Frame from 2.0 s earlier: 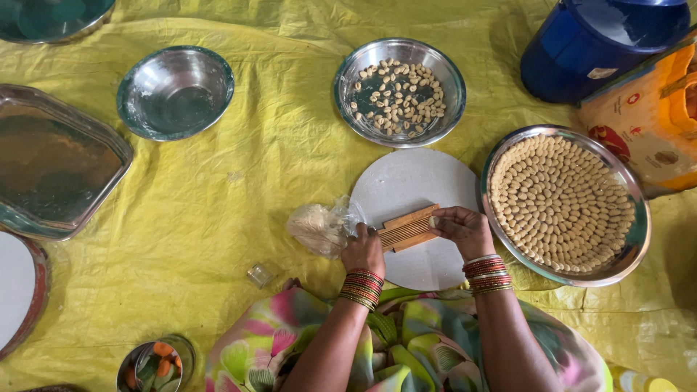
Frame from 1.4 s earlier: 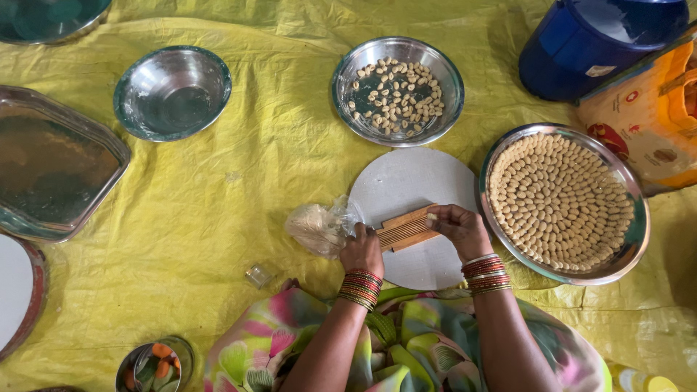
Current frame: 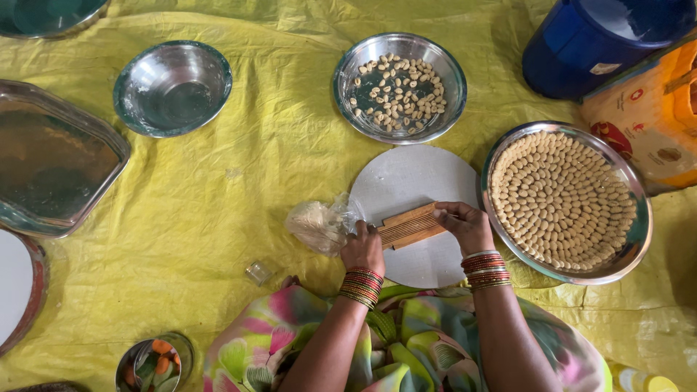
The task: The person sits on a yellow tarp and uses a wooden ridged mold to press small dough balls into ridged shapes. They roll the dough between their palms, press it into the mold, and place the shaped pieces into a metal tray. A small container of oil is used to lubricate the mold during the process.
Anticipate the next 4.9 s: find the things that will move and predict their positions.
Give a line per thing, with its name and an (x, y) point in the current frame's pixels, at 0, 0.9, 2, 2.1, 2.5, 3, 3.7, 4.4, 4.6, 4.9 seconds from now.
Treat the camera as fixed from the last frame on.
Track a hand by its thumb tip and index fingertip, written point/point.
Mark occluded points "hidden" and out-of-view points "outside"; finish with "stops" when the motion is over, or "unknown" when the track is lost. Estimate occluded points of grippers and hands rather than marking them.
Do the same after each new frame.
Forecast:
small dough piece: (438, 215) (441, 219) (406, 229) (407, 229) (412, 228) (419, 225) (422, 225) (433, 217) (436, 214) (444, 212)
right hand: (440, 214)/(439, 210) (437, 216)/(434, 212) (404, 230)/(407, 222) (406, 230)/(410, 222) (411, 227)/(415, 221) (422, 224)/(426, 219) (420, 223)/(426, 218) (434, 215)/(431, 212) (439, 211)/(435, 211) (445, 210)/(444, 206)

